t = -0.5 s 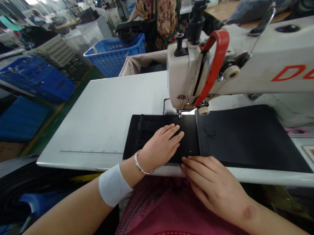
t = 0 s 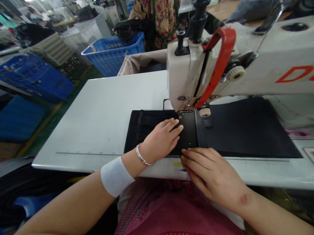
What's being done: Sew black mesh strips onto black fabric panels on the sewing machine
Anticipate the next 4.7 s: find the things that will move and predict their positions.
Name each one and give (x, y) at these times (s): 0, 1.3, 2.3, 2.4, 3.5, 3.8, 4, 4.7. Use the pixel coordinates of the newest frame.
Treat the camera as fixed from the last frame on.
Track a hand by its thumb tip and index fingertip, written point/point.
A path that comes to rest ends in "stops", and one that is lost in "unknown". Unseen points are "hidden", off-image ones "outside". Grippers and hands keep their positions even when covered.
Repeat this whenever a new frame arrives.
black fabric panel with mesh: (206, 131) (198, 117) (196, 114) (195, 114) (196, 109) (199, 107) (159, 109) (157, 112)
left hand: (180, 138)/(185, 128) (178, 137)/(183, 132) (177, 138)/(182, 131) (177, 138)/(183, 131) (176, 127)/(180, 122) (159, 112)/(155, 106) (163, 137)/(148, 134) (172, 135)/(180, 124)
right hand: (190, 170)/(180, 160) (187, 146)/(180, 138) (199, 134)/(189, 123) (197, 134)/(189, 123) (194, 123)/(189, 116) (194, 126)/(188, 124) (189, 140)/(180, 127) (186, 142)/(179, 137)

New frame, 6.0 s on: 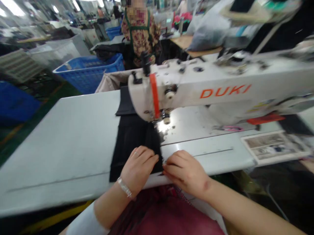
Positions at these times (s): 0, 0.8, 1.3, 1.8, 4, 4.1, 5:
black fabric panel with mesh: (135, 123) (145, 132) (133, 125) (133, 125) (131, 114) (130, 118) (129, 110)

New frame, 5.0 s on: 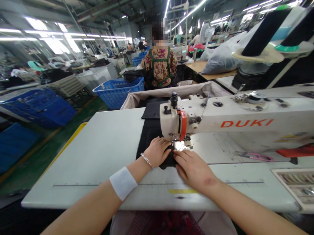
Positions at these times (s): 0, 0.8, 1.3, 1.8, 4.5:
left hand: (171, 150)/(173, 146) (171, 158)/(176, 156) (170, 153)/(175, 152) (170, 151)/(175, 150) unknown
right hand: (178, 165)/(173, 159) (179, 163)/(176, 163) (179, 162)/(175, 155) (178, 160)/(175, 149) unknown

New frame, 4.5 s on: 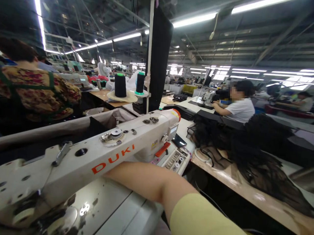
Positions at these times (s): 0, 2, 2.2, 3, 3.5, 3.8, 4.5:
black mesh strip: hidden (224, 132) (240, 138) outside outside outside hidden

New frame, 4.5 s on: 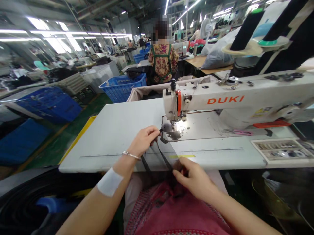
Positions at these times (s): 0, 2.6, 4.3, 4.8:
long black fabric panel: hidden outside (119, 190) (145, 189)
left hand: (162, 134)/(162, 139) (109, 215)/(110, 212) unknown
right hand: (176, 170)/(179, 172) (182, 164)/(176, 157) (186, 158)/(182, 148) unknown

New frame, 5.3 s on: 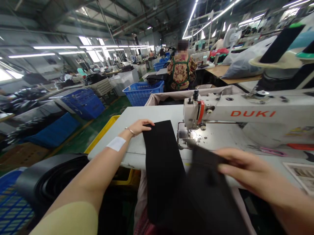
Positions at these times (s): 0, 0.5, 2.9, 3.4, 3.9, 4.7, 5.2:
long black fabric panel: (174, 193) (172, 165) hidden hidden (214, 138) stops
black mesh strip: hidden hidden hidden hidden (288, 177) (250, 174) (252, 167)
left hand: (152, 130)/(153, 127) (180, 141)/(184, 134) unknown

